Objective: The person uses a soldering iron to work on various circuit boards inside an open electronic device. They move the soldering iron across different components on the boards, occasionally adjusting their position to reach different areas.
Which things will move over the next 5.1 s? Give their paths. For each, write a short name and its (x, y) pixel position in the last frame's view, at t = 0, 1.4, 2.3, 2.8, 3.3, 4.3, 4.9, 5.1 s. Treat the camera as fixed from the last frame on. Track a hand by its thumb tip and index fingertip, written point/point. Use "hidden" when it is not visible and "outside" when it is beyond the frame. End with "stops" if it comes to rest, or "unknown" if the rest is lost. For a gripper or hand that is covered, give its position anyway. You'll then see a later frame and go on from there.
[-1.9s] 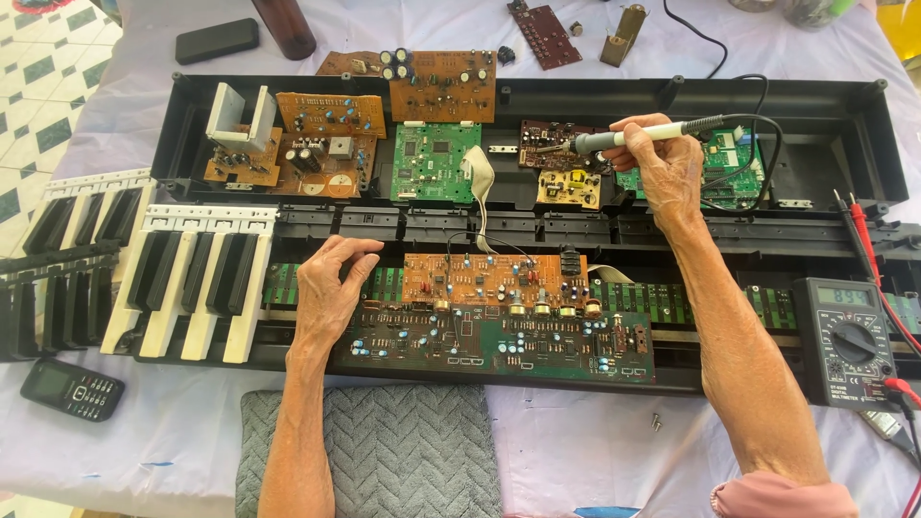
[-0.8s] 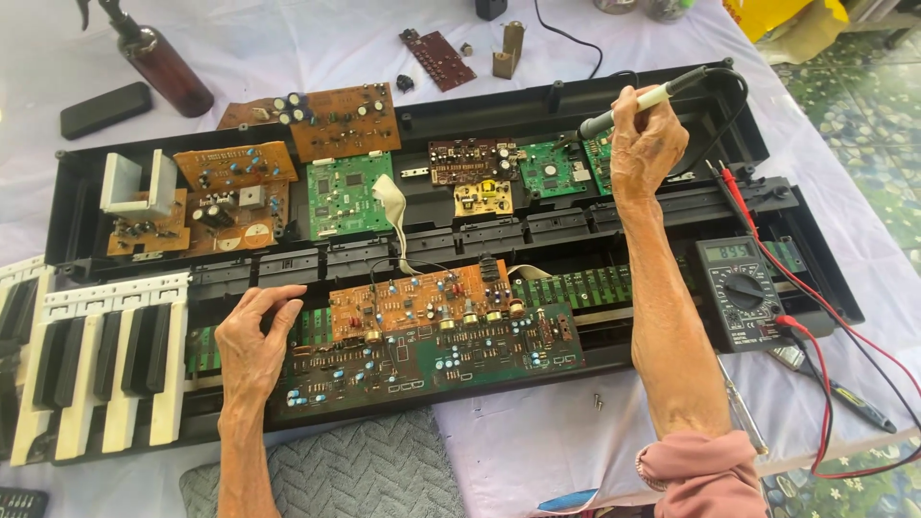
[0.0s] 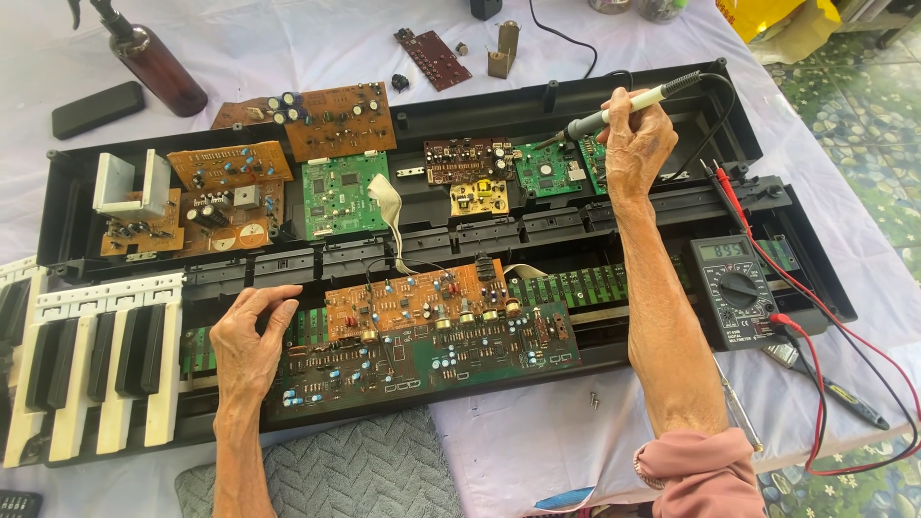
right hand: (622, 87)/(604, 109) (614, 94)/(614, 114) (601, 97)/(602, 121) (596, 98)/(592, 119) (622, 90)/(620, 109) (615, 92)/(609, 109) stops

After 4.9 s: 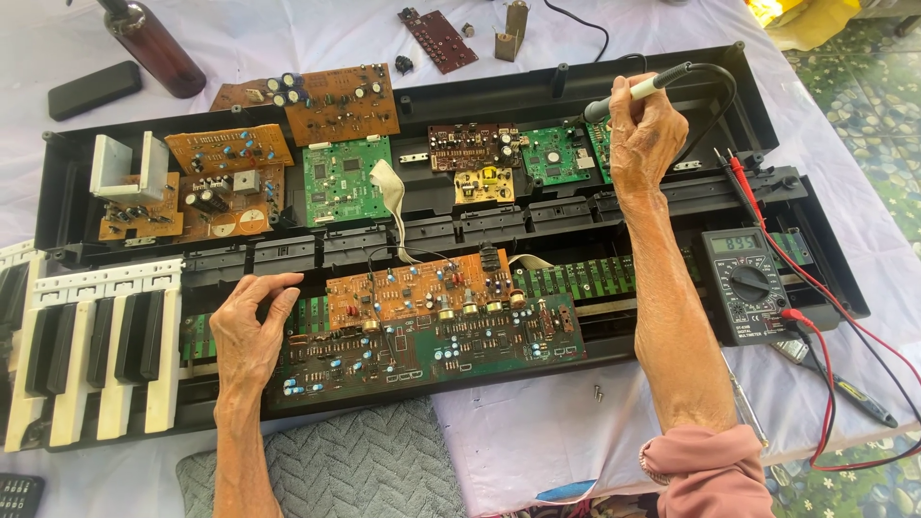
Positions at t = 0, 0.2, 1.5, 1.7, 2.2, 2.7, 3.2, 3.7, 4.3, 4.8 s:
white and grey soldering iron: (616, 102) (609, 101) (546, 117) (544, 118) (544, 122) (537, 123) (526, 128) (524, 123) (517, 126) (512, 130)
right hand: (622, 77)/(618, 96) (624, 74)/(613, 91) (553, 100)/(540, 109) (551, 101)/(538, 110) (549, 102)/(536, 115) (543, 105)/(530, 117) (531, 114)/(520, 122) (532, 111)/(520, 115) (525, 116)/(514, 117) (518, 121)/(509, 123)

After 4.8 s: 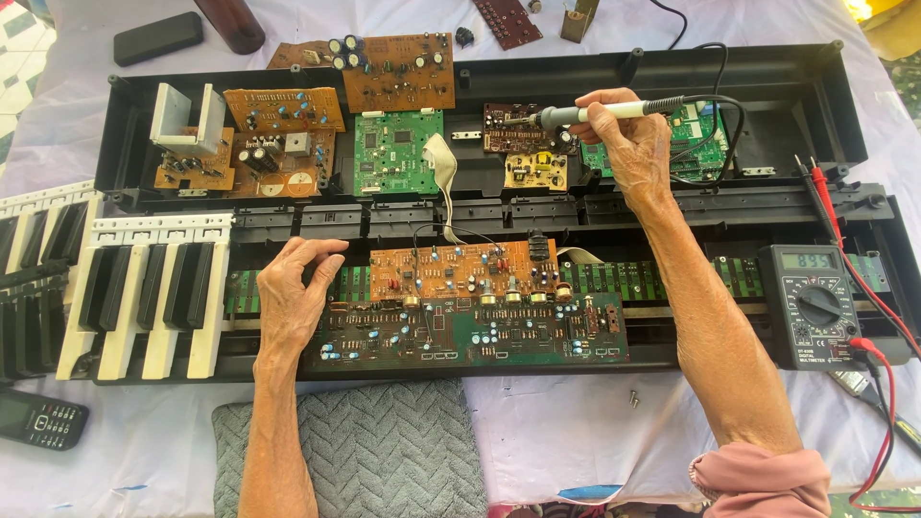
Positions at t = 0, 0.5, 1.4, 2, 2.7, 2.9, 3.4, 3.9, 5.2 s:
white and grey soldering iron: (583, 115) (579, 118) (582, 122) (604, 112) (608, 115) (611, 114) (609, 115) (618, 108) (601, 122)
right hand: (591, 105)/(579, 106) (586, 110)/(575, 111) (590, 105)/(576, 113) (617, 92)/(600, 104) (619, 92)/(603, 107) (621, 91)/(606, 107) (621, 92)/(605, 106) (632, 88)/(615, 100) (612, 96)/(598, 112)

